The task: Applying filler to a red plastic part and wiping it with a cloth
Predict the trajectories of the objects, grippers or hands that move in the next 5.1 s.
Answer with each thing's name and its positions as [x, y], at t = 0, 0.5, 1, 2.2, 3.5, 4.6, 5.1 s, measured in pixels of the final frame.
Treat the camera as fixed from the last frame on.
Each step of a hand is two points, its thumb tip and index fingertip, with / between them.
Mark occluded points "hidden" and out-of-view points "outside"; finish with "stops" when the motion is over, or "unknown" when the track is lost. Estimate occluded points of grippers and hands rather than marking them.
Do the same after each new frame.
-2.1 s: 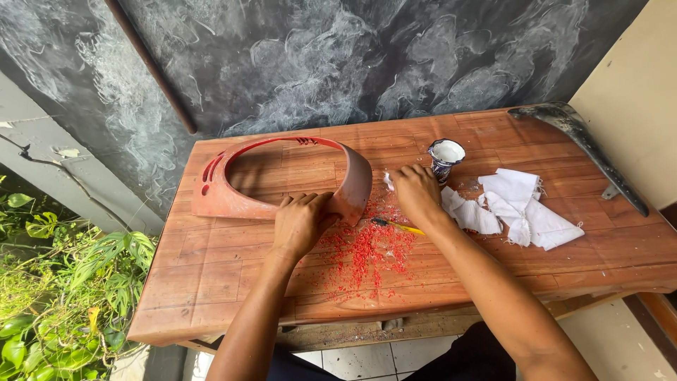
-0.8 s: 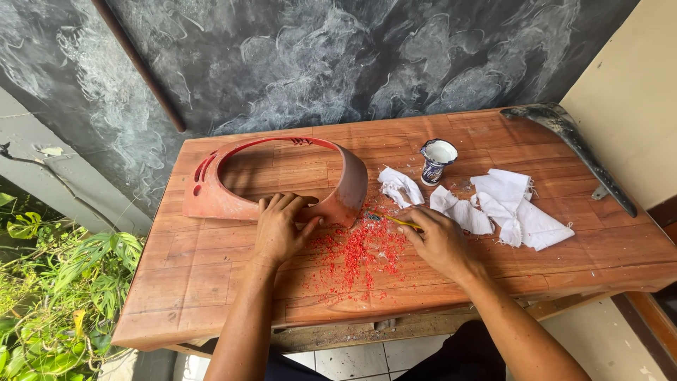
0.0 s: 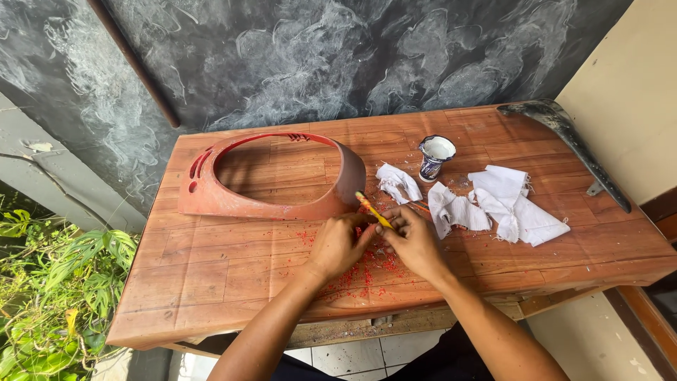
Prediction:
yellow toothbrush: [374, 213] [371, 204] [362, 213] [373, 182] [447, 150] [468, 144] [469, 155]
small white cloth: [398, 183] [392, 182] [371, 195] [398, 202] stops
left hand: [374, 225]/[370, 226] [362, 215]/[362, 219] [364, 221]/[365, 222] [377, 194]/[372, 191] [320, 220]/[314, 199] [317, 220]/[310, 203] [321, 214]/[314, 203]
right hand: [384, 233]/[382, 219] [388, 194]/[385, 166] [385, 205]/[377, 201] [394, 204]/[386, 183] [455, 145]/[455, 147] [482, 150]/[475, 140] [488, 165]/[481, 163]

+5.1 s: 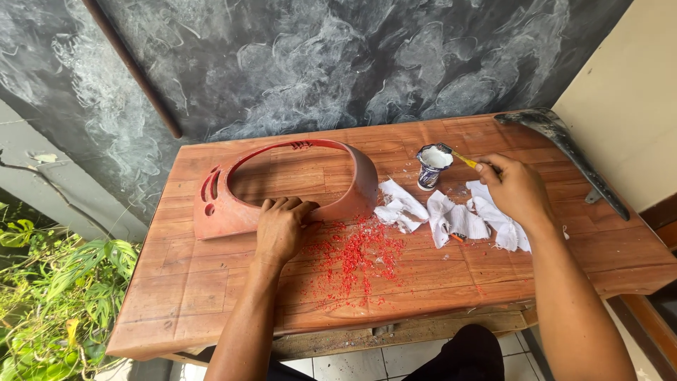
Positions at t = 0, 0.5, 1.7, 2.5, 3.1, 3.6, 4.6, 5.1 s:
red oval plastic part: [254, 215] [246, 218] [235, 207] [233, 191] [233, 186] [236, 189] [231, 196] [237, 200]
yellow toothbrush: [467, 161] [380, 184] [361, 186] [370, 186] [370, 183] [373, 184] [379, 181] [372, 179]
left hand: [320, 221]/[313, 209] [316, 215]/[308, 202] [316, 209]/[307, 192] [315, 190]/[304, 170] [314, 181]/[303, 164] [314, 186]/[304, 166] [308, 188]/[298, 168] [313, 198]/[304, 178]
right hand: [485, 171]/[478, 169] [394, 193]/[383, 181] [374, 193]/[368, 196] [380, 197]/[376, 193] [378, 192]/[375, 193] [382, 192]/[379, 195] [387, 191]/[382, 189] [381, 190]/[377, 190]

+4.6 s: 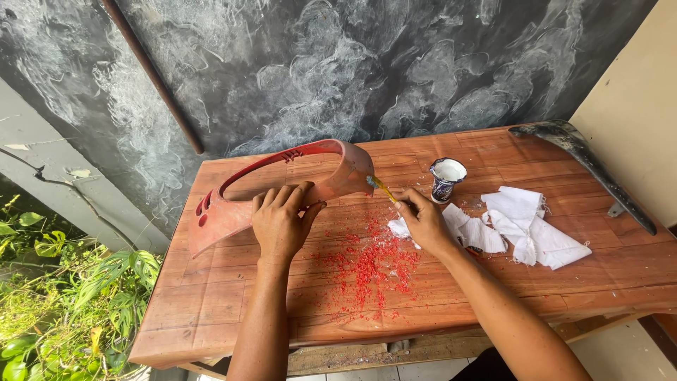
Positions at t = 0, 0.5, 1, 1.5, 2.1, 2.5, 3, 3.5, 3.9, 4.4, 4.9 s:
yellow toothbrush: [390, 196] [383, 194] [371, 209] [385, 202] [377, 194] [379, 194] [374, 198] [375, 197] [376, 187] [374, 190] [380, 191]
left hand: [320, 203]/[310, 184] [325, 212]/[316, 193] [333, 218]/[325, 196] [320, 214]/[313, 193] [326, 216]/[320, 197] [325, 220]/[320, 199] [325, 220]/[320, 200] [325, 219]/[320, 199] [328, 220]/[319, 199] [326, 220]/[319, 200] [327, 214]/[320, 194]
right hand: [398, 205]/[394, 203] [392, 204]/[388, 205] [382, 217]/[378, 219] [396, 210]/[392, 209] [387, 203]/[378, 200] [390, 205]/[381, 201] [387, 206]/[378, 202] [389, 205]/[381, 204] [385, 195]/[377, 190] [383, 200]/[374, 195] [389, 200]/[381, 197]

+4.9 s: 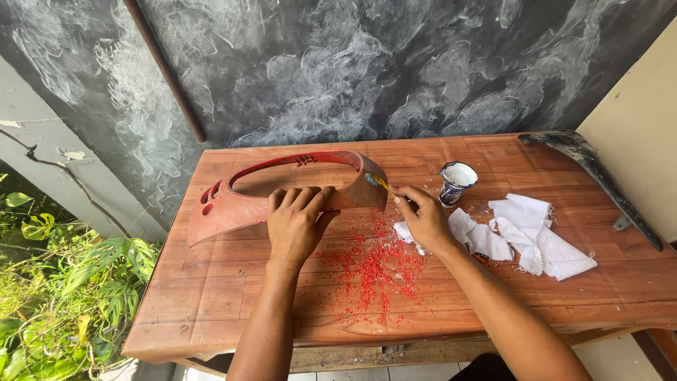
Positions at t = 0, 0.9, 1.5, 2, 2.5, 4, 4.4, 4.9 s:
yellow toothbrush: [390, 190] [396, 208] [384, 206] [385, 208] [377, 209] [358, 205] [368, 208] [360, 204]
right hand: [399, 200]/[391, 196] [404, 217]/[396, 215] [393, 211]/[387, 213] [396, 215]/[389, 216] [387, 213]/[380, 215] [375, 214]/[366, 210] [382, 214]/[374, 211] [374, 214]/[364, 210]

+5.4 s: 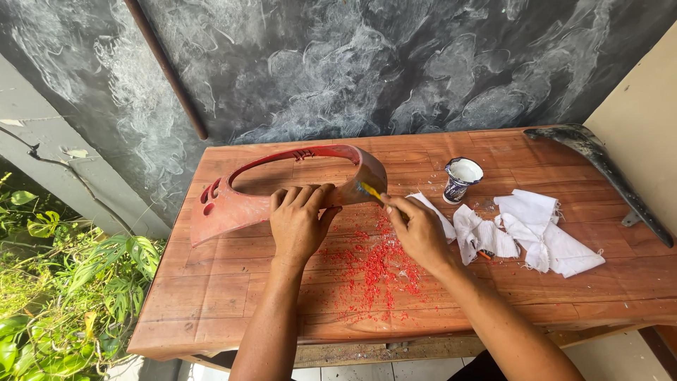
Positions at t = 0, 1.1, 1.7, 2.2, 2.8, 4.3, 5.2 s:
yellow toothbrush: [379, 197] [381, 178] [387, 190] [389, 188] [403, 209] [398, 202] [375, 201]
right hand: [394, 209]/[384, 204] [392, 190]/[383, 183] [396, 200]/[388, 199] [400, 198]/[390, 195] [410, 216]/[403, 215] [406, 210]/[400, 209] [384, 210]/[377, 208]

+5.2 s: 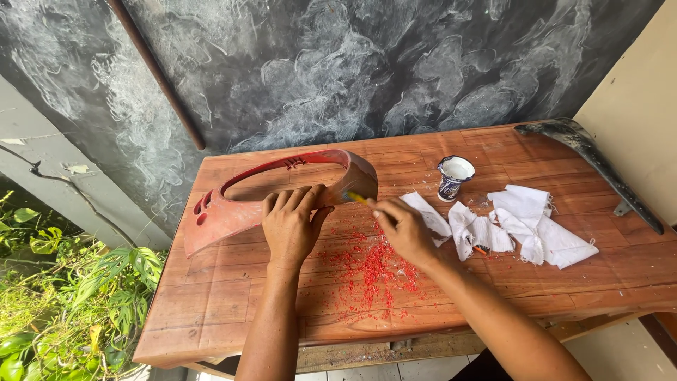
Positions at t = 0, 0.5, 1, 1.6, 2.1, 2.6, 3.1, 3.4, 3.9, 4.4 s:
yellow toothbrush: [368, 202] [381, 190] [374, 186] [367, 199] [386, 196] [381, 197] [356, 205] [368, 197] [370, 201] [375, 205]
right hand: [378, 210]/[370, 208] [393, 201]/[382, 197] [385, 196]/[375, 193] [379, 208]/[371, 206] [396, 208]/[390, 207] [391, 210]/[384, 208] [370, 217]/[362, 214] [375, 212]/[369, 208] [379, 213]/[371, 211] [384, 214]/[376, 213]

